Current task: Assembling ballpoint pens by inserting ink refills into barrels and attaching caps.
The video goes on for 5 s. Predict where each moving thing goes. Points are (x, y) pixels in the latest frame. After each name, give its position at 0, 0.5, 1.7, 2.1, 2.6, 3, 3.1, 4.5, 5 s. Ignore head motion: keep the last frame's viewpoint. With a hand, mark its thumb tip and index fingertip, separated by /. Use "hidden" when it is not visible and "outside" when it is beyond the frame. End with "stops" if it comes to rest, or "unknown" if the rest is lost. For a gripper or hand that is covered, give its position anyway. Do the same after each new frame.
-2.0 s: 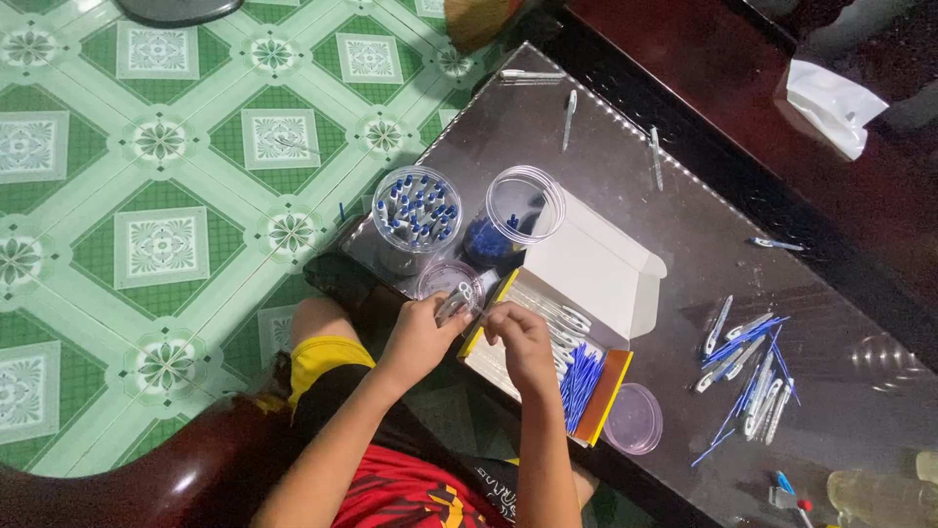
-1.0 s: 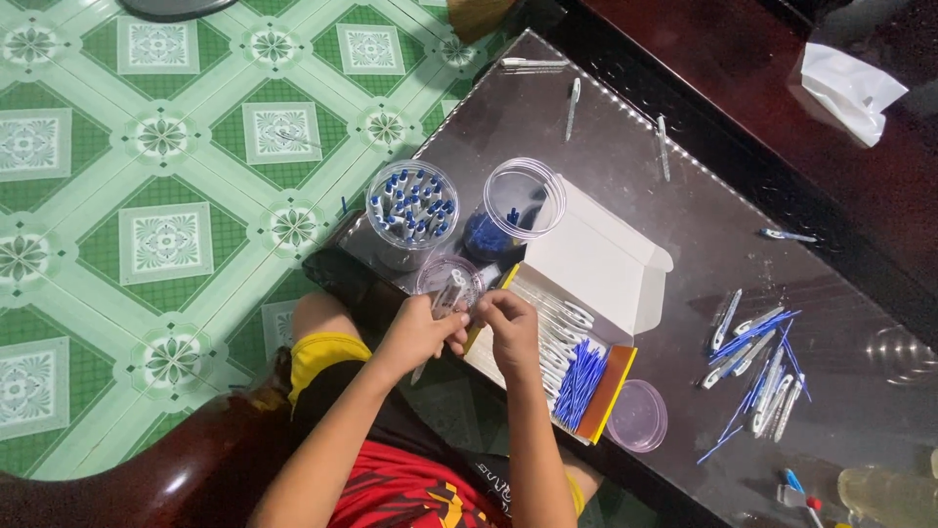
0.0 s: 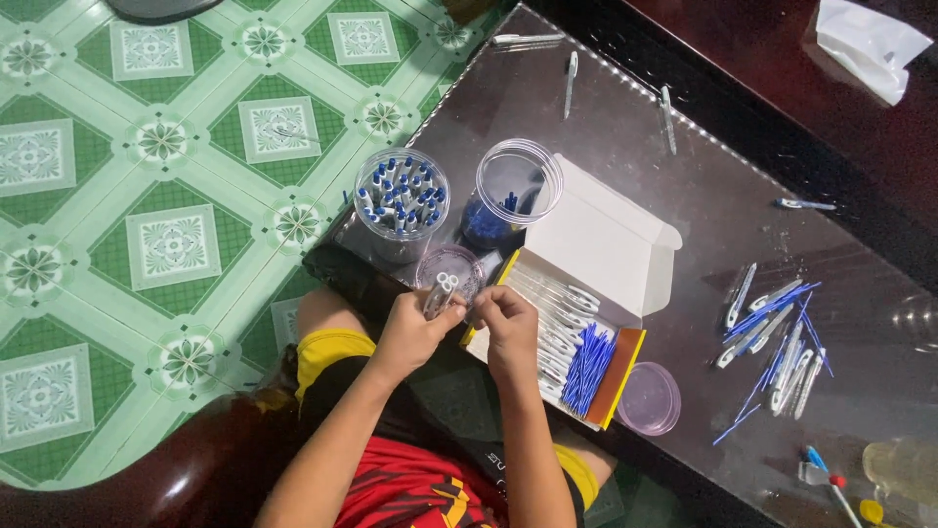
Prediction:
bunch of white and clear pen barrels: (438, 298) (449, 301) (427, 286) (449, 285) (462, 332) (468, 332) (469, 335) (505, 364) (519, 370)
left hand: (466, 308)/(464, 312) (479, 315)/(471, 311) (454, 285)/(458, 299) (463, 292)/(455, 289) (485, 332)/(501, 305) (493, 333)/(507, 315) (497, 334)/(509, 315) (489, 364)/(514, 341) (500, 366)/(521, 342)
right hand: (475, 297)/(476, 304) (491, 294)/(492, 299) (487, 283)/(489, 285) (507, 271)/(505, 273) (496, 307)/(502, 308) (503, 321)/(501, 320) (513, 323)/(510, 317) (563, 394)/(542, 398) (557, 386)/(554, 379)

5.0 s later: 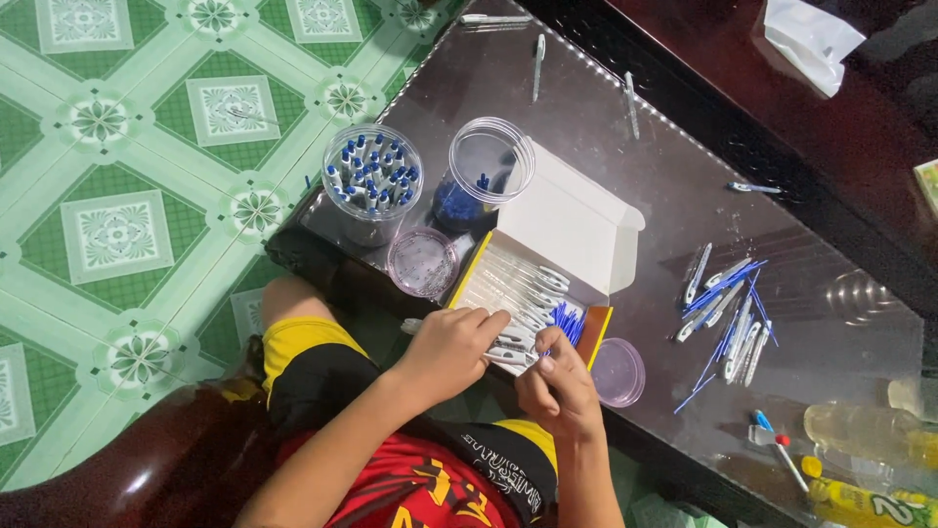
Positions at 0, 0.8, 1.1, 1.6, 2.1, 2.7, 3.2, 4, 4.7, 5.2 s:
bunch of white and clear pen barrels: (501, 349) (491, 336) (487, 334) (498, 345) (510, 351) (510, 378) (507, 380) (509, 377) (506, 374) (503, 370)
small bunch of blue ink refills: hidden hidden (569, 330) (596, 341) (618, 342) (620, 366) (590, 384) (578, 385) (553, 384) (577, 423)
left hand: (482, 346)/(503, 322) (481, 335)/(499, 313) (479, 335)/(495, 312) (485, 346)/(505, 326) (498, 352)/(517, 334) (525, 385)/(538, 365) (523, 395)/(536, 374) (521, 388)/(535, 371) (523, 385)/(533, 368) (520, 381)/(533, 362)
right hand: (541, 361)/(538, 355) (550, 342)/(564, 343) (567, 345)/(572, 348) (588, 348)/(587, 352) (616, 340)/(605, 334) (616, 376)/(595, 363) (571, 384)/(559, 378) (556, 381)/(554, 376) (537, 405)/(536, 374) (580, 429)/(564, 416)

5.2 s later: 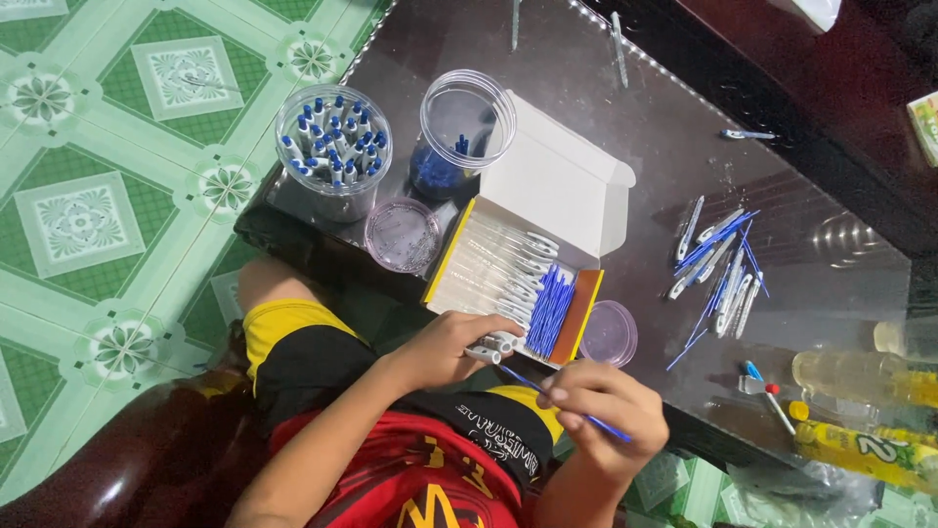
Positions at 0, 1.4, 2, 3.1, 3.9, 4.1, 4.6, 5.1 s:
bunch of white and clear pen barrels: (490, 348) (376, 298) (440, 286) (515, 374) (531, 396) (535, 399) (540, 408) (549, 423)
handful of blue pen caps: hidden hidden (575, 215) (617, 371) (622, 421) (625, 424) (628, 416) (641, 471)
left hand: (507, 358)/(520, 337) (398, 297)/(405, 278) (447, 291)/(462, 266) (524, 395)/(536, 360) (549, 394)/(563, 352) (548, 390)/(568, 352) (537, 369)/(573, 358) (563, 390)/(583, 371)
right hand: (568, 411)/(552, 397) (451, 165)/(456, 150) (537, 237)/(551, 272) (601, 387)/(637, 403) (617, 428)/(592, 406) (618, 430)/(600, 421) (602, 419)/(619, 413) (614, 436)/(624, 431)

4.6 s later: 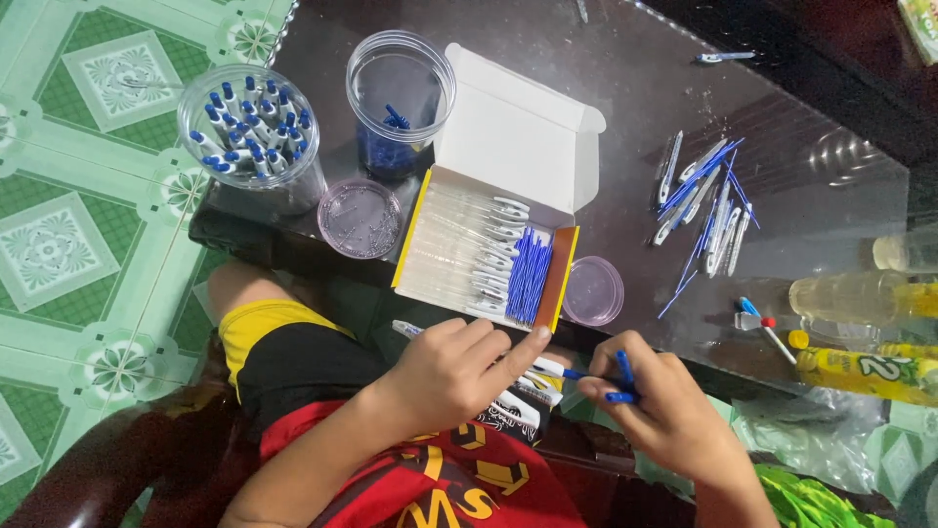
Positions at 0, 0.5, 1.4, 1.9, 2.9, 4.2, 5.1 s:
bunch of white and clear pen barrels: (516, 387) (524, 402) (526, 414) (527, 417) (518, 424) (506, 418) (521, 426)
handful of blue pen caps: (613, 380) (628, 437) (626, 429) (611, 411) (598, 374) (582, 462) (642, 478)
left hand: (509, 346)/(545, 330) (537, 366)/(553, 344) (526, 376)/(539, 350) (524, 381)/(541, 361) (518, 385)/(534, 367) (498, 377)/(525, 359) (538, 382)/(541, 367)
right hand: (586, 386)/(604, 378) (599, 404)/(608, 397) (589, 418)/(589, 398) (577, 402)/(587, 419) (565, 386)/(574, 423) (561, 475)/(611, 487) (633, 465)/(622, 447)

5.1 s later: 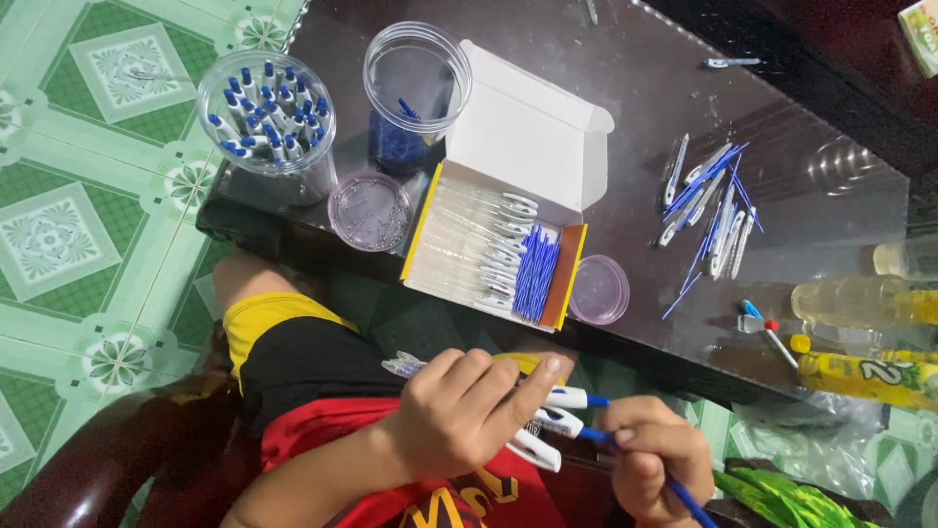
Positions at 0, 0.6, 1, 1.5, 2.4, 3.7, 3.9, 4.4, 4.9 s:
bunch of white and clear pen barrels: (533, 418) (526, 409) (529, 402) (520, 396) (507, 360) (526, 383) (538, 388) (545, 382) (546, 372)
handful of blue pen caps: (652, 472) (660, 460) (623, 465) (645, 471) (587, 417) (589, 409) (602, 416) (614, 408) (596, 389)
left hand: (550, 375)/(554, 359) (530, 378)/(544, 355) (555, 364)/(548, 345) (512, 358)/(532, 338) (500, 334)/(520, 304) (501, 354)/(540, 326) (518, 356)/(556, 337) (521, 353)/(556, 334) (524, 350)/(546, 321)
right hand: (644, 458)/(632, 441) (622, 450)/(633, 434) (585, 412)/(592, 413) (621, 442)/(616, 419) (593, 429)/(598, 427) (602, 423)/(607, 401) (637, 434)/(630, 409) (631, 412)/(656, 417) (594, 393)/(605, 382)

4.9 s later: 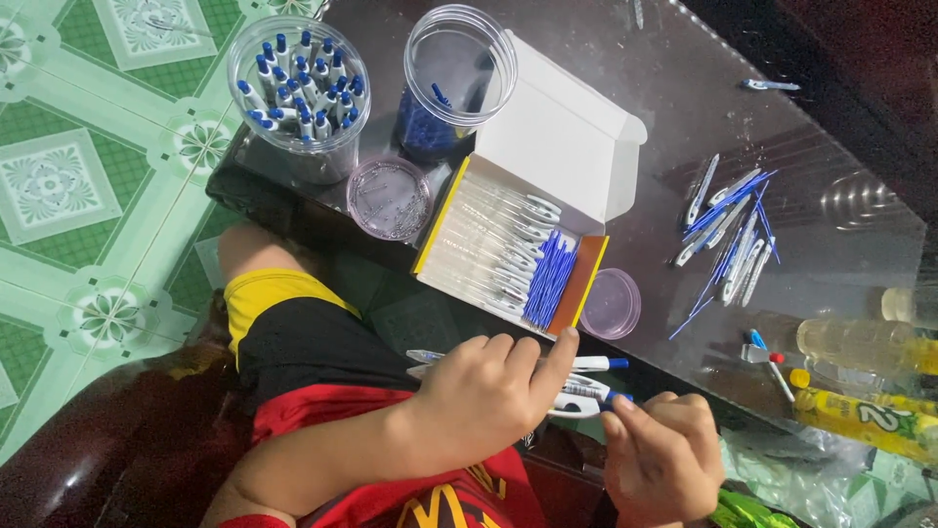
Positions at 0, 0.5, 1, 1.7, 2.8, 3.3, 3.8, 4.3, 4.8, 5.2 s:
bunch of white and clear pen barrels: (564, 386) (546, 334) (523, 294) (497, 395) (506, 379) (526, 376) (508, 367) (509, 361) (539, 421) (527, 404)
white pen with blue cap: hidden hidden (576, 322) (634, 408) (663, 386) (631, 387) (609, 351) (715, 319) (634, 404) (591, 401)
left hand: (544, 361)/(570, 333) (550, 349)/(544, 297) (537, 352)/(537, 298) (548, 432)/(580, 411) (543, 419)/(559, 377) (553, 415)/(521, 412) (531, 391)/(547, 373) (528, 386)/(533, 361) (542, 450)/(556, 436) (549, 413)/(570, 390)
right hand: (609, 413)/(623, 403) (554, 365)/(613, 324) (579, 322)/(588, 324) (729, 392)/(698, 363) (798, 365)/(779, 373) (583, 383)/(578, 374) (574, 351)/(619, 369) (680, 347)/(651, 301) (585, 411)/(563, 406) (557, 404)/(591, 398)

